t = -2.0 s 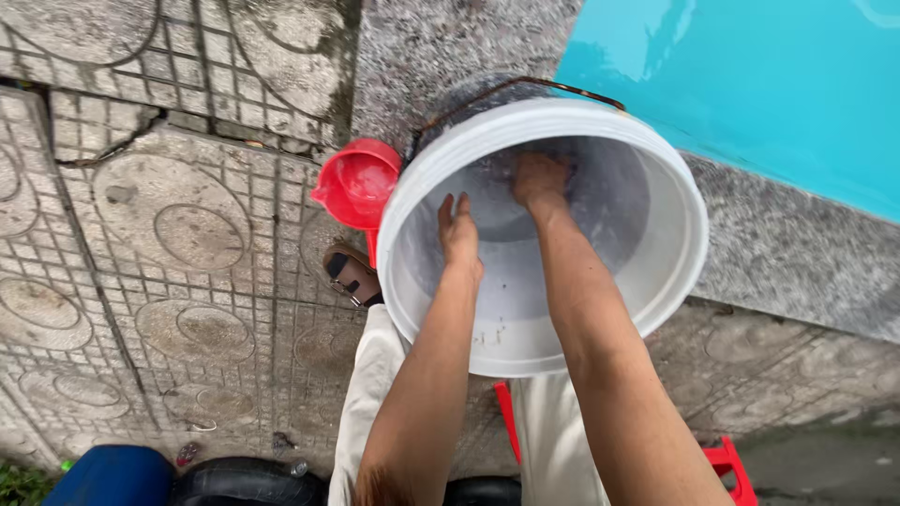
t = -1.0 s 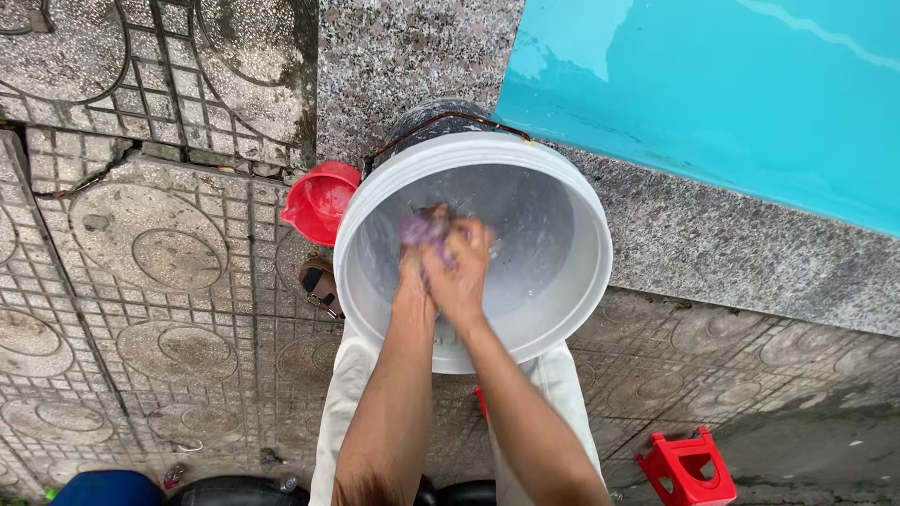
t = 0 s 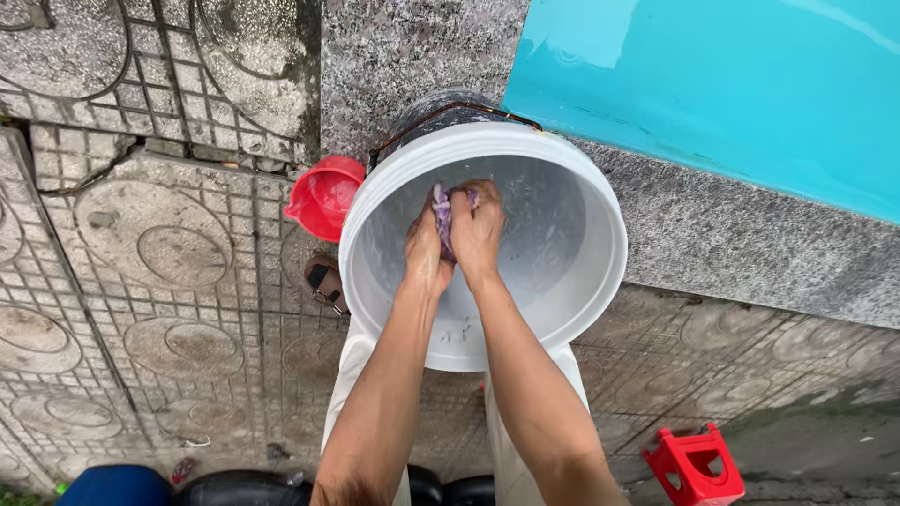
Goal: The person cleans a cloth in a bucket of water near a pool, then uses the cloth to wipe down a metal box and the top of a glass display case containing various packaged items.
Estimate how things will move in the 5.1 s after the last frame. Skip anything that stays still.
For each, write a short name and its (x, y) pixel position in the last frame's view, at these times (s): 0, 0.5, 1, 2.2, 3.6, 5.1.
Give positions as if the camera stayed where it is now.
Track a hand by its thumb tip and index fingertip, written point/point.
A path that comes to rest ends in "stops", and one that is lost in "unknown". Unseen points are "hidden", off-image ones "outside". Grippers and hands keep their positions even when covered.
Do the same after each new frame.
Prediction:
purple and white striped cloth: (447, 218) (434, 252) (433, 252) (453, 227) (463, 212) (459, 280)
left hand: (425, 191)/(445, 205) (429, 226)/(438, 236) (420, 188)/(445, 209) (425, 199)/(418, 200) (453, 204)/(454, 186) (453, 284)/(467, 272)
right hand: (459, 186)/(464, 197) (434, 246)/(441, 251) (425, 257)/(425, 253) (459, 204)/(455, 189) (475, 155)/(480, 145) (464, 254)/(466, 236)

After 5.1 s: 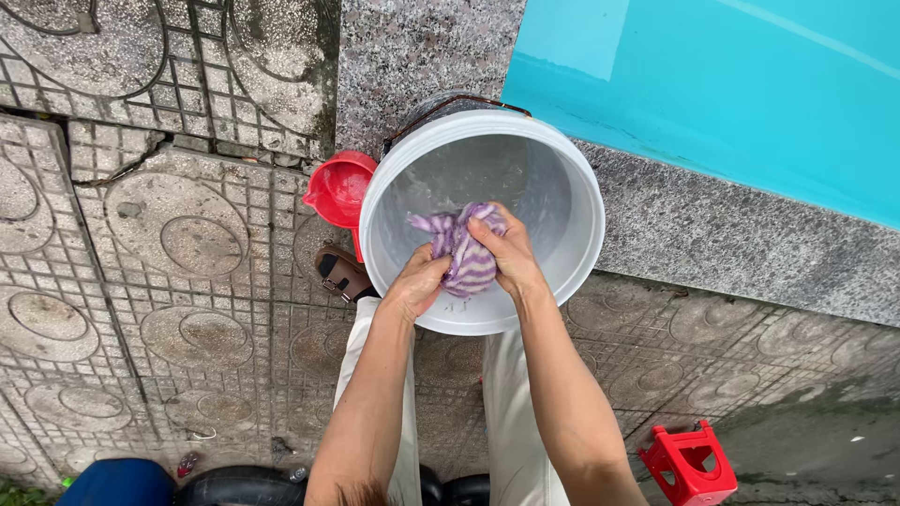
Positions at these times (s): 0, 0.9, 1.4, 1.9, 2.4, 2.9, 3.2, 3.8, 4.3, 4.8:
purple and white striped cloth: (464, 249) (473, 285) (505, 367) (536, 429) (485, 348) (461, 330) (465, 335) outside outside outside
left hand: (459, 254)/(471, 245) (438, 231)/(474, 245) (510, 362)/(528, 354) (582, 505)/(576, 497) (517, 356)/(525, 346) (486, 316)/(485, 309) (479, 320)/(477, 322) outside outside outside
right hand: (470, 222)/(471, 209) (475, 266)/(477, 258) (550, 327)/(523, 315) (491, 408)/(464, 420) (461, 356)/(457, 354) (440, 339)/(435, 326) (437, 337)/(438, 323) outside outside outside

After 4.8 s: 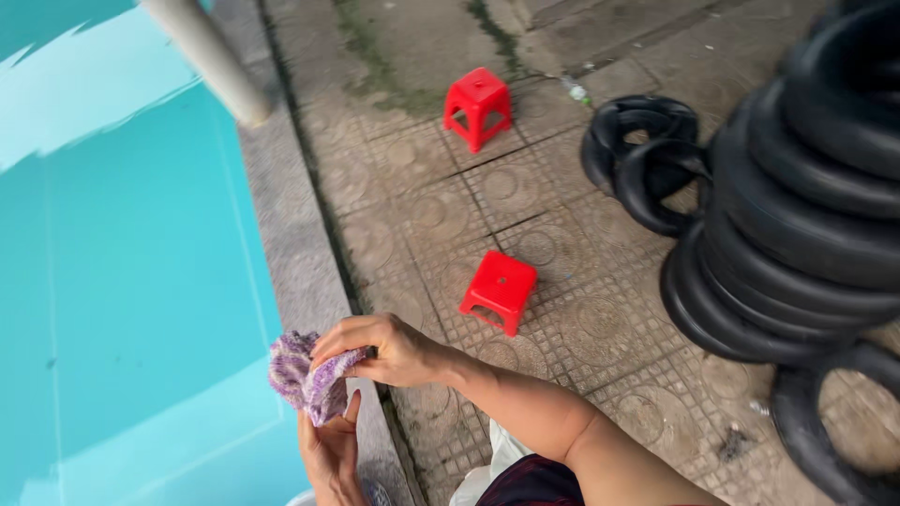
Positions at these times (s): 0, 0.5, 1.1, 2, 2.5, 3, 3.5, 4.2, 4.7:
purple and white striped cloth: (309, 374) (478, 166) (470, 115) outside outside outside outside outside outside
left hand: (303, 402)/(311, 376) (450, 218)/(441, 201) (457, 115)/(463, 101) outside outside outside outside outside outside
right hand: (340, 375)/(320, 361) (472, 173)/(458, 153) (476, 84)/(476, 71) (573, 16)/(534, 23) outside outside outside outside outside

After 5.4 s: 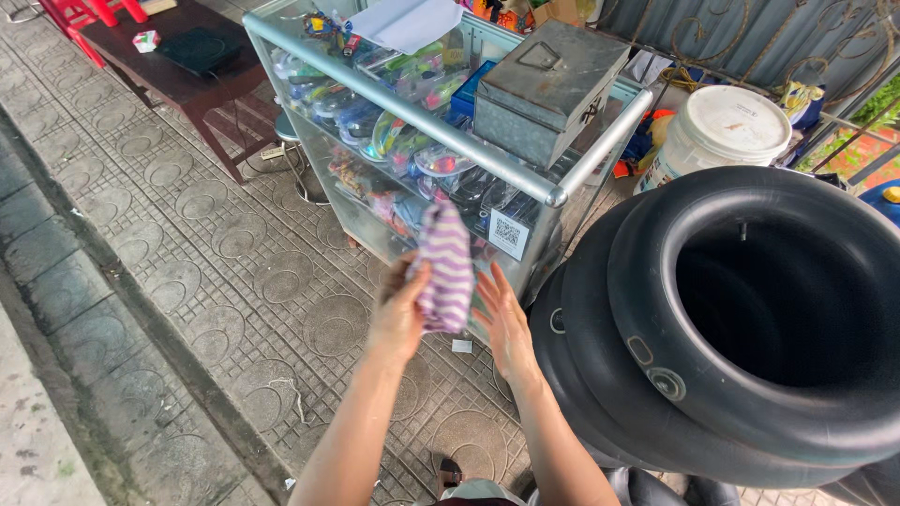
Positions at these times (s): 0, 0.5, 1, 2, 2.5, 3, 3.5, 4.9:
purple and white striped cloth: (444, 267) (506, 264) (576, 197) (536, 106) (493, 71) (555, 131) (628, 65) (550, 42)
gray metal box with handle: (550, 93) (550, 93) (550, 93) (499, 60) (439, 28) (444, 40) stops
left hand: (423, 266)/(425, 255) (491, 245)/(487, 232) (454, 120)/(458, 111) (436, 50)/(438, 50) (381, 21)/(386, 24) (384, 43)/(377, 44) stops
right hand: (506, 289)/(491, 264) (521, 264)/(507, 250) (590, 200)/(591, 185) (537, 107)/(531, 113) (501, 70)/(497, 72) (520, 150)/(540, 122) (608, 68)/(626, 53) (529, 45)/(540, 26)

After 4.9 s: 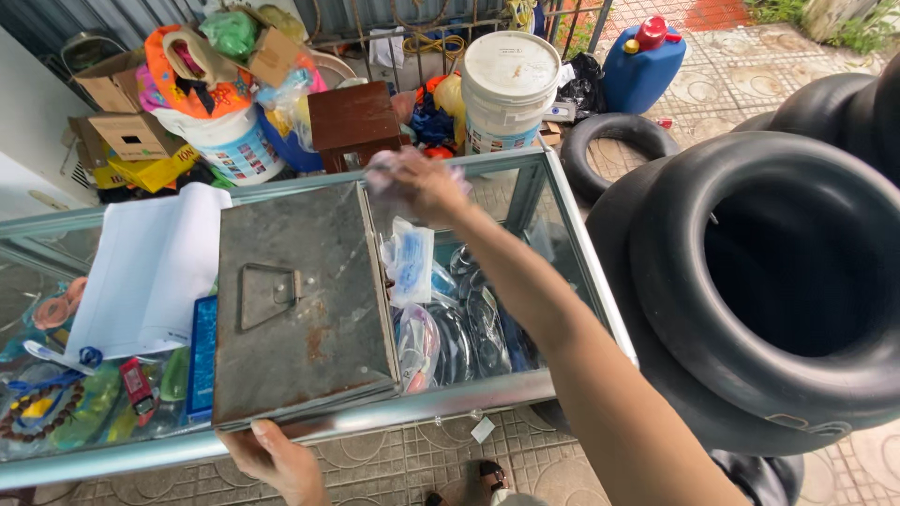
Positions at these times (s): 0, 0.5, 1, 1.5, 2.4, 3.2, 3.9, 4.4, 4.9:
purple and white striped cloth: (412, 179) (522, 250) (597, 337) (624, 348) (572, 281) (619, 300) (691, 333) (588, 381) (417, 365)
gray metal box with handle: (304, 305) (309, 300) (304, 301) (304, 300) (330, 292) (501, 239) (538, 240) stops
blue plastic case: (204, 357) (204, 357) (204, 357) (204, 357) (204, 357) (204, 357) (204, 357) (222, 344) (197, 356)
left hand: (256, 421)/(221, 398) (264, 420)/(220, 398) (265, 424)/(223, 378) (264, 403)/(227, 337) (287, 379)/(247, 334) (479, 325)/(440, 276) (404, 353)/(327, 307) (278, 368)/(198, 342) (242, 386)/(168, 364)
right hand: (392, 198)/(383, 166) (517, 281)/(501, 271) (587, 359)/(593, 345) (585, 368)/(582, 348) (575, 314)/(568, 283) (629, 296)/(612, 284) (720, 320)/(709, 290) (630, 407)/(639, 372) (390, 407)/(373, 375)

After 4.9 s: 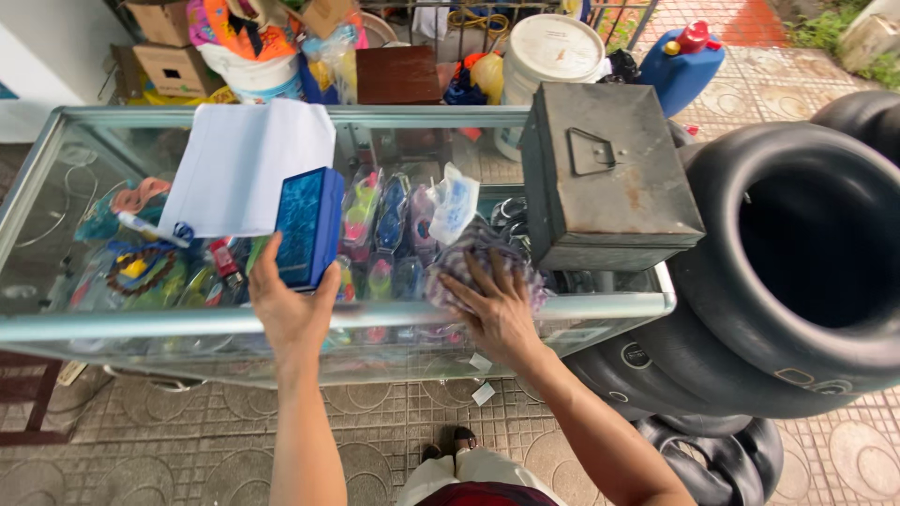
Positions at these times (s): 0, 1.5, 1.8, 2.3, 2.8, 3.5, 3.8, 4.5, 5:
purple and white striped cloth: (482, 274) (468, 129) (394, 206) (418, 212) (458, 235) (506, 278) (508, 275) (496, 271) (413, 251)
blue plastic case: (308, 228) (298, 240) (287, 240) (289, 244) (298, 230) (459, 178) (466, 183) (462, 191) (462, 191)
white paper notebook: (250, 167) (250, 167) (250, 167) (250, 167) (250, 167) (250, 167) (250, 167) (233, 168) (230, 171)
left hand: (334, 267)/(278, 235) (318, 295)/(285, 248) (309, 296)/(277, 248) (306, 297)/(278, 250) (316, 275)/(287, 237) (495, 221)/(454, 173) (510, 227)/(459, 172) (299, 176)/(287, 154) (202, 164)/(196, 159)
right hand: (454, 309)/(443, 278) (436, 132)/(433, 124) (359, 253)/(349, 226) (390, 238)/(375, 211) (436, 265)/(421, 235) (488, 302)/(483, 273) (491, 297)/(491, 273) (484, 289)/(485, 266) (396, 272)/(393, 248)

